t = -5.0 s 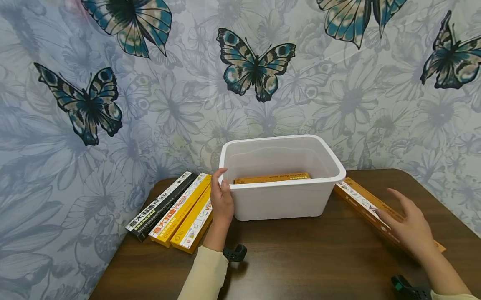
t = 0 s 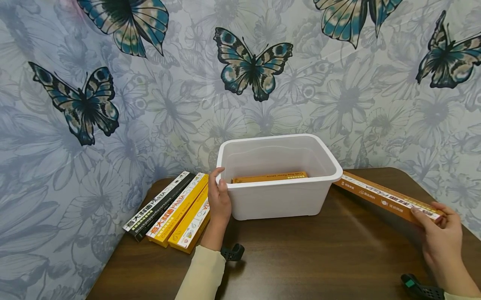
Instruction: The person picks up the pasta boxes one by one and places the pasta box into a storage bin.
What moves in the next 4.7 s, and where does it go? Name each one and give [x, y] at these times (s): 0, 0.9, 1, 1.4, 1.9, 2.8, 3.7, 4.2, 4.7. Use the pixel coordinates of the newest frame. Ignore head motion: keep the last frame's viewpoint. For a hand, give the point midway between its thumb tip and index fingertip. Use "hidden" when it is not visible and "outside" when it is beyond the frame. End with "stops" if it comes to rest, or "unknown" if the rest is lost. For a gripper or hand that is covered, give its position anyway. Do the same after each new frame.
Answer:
brown pasta box: [384, 197] [388, 179] [388, 177] [384, 166] [364, 164] [333, 166] [310, 164] [299, 169] [288, 173]
right hand: [426, 208] [438, 193] [439, 191] [438, 181] [421, 174] [386, 160] [355, 153] [336, 153] [322, 156]

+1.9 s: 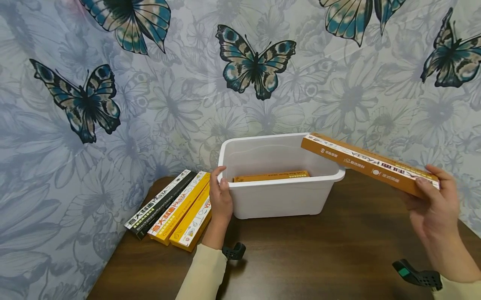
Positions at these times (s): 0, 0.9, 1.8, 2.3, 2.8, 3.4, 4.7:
brown pasta box: [367, 164] [336, 166] [313, 164] [301, 168] [290, 172] hidden hidden
right hand: [425, 174] [389, 160] [359, 153] [339, 153] [324, 156] [325, 162] [335, 163]

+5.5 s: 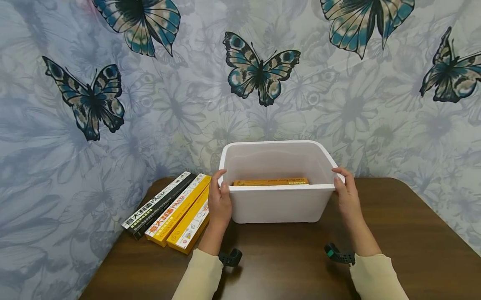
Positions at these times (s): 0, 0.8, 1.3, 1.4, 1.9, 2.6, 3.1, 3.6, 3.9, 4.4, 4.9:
yellow pasta box: [193, 220] [193, 220] [193, 220] [193, 220] [202, 214] [206, 213] [206, 213] [204, 213] [201, 213] [198, 211] [196, 207]
left hand: [225, 176] [209, 202] [196, 218] [193, 219] [186, 224] [189, 233] [188, 237] [184, 232] [181, 228] [170, 224] [168, 225]

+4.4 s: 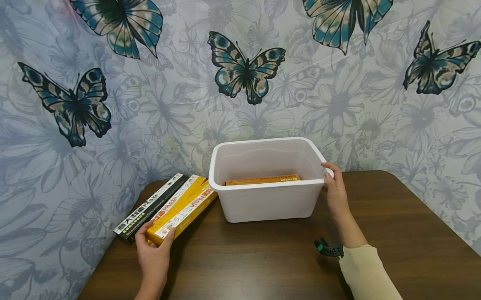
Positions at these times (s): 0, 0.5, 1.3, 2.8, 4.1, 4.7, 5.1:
yellow pasta box: [184, 212] [181, 209] [175, 194] [222, 160] [247, 167] [256, 166] [266, 176]
left hand: [161, 227] [159, 227] [148, 213] [186, 169] [219, 152] [227, 152] [225, 154]

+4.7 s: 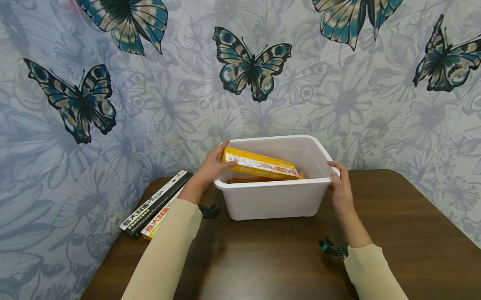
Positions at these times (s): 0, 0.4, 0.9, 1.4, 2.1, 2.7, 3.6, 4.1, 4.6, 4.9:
yellow pasta box: [261, 164] [271, 175] stops
yellow pasta box: [159, 219] [159, 219] [159, 219] [159, 219] [159, 219] [159, 219] [182, 205] stops
left hand: [231, 150] [229, 151] [228, 153] [225, 155] [215, 169] [199, 192] [163, 211] [163, 219] stops

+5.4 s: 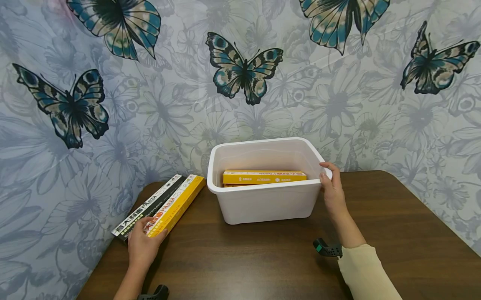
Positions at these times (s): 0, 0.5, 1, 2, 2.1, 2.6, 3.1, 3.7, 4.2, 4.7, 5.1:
yellow pasta box: [175, 206] [170, 200] [176, 181] [223, 149] [226, 151] [238, 159] [242, 168] [255, 164] [267, 179] stops
left hand: [156, 227] [151, 224] [157, 206] [195, 173] [198, 173] [207, 168] [211, 160] [223, 155] [227, 155] [222, 156] [218, 160]

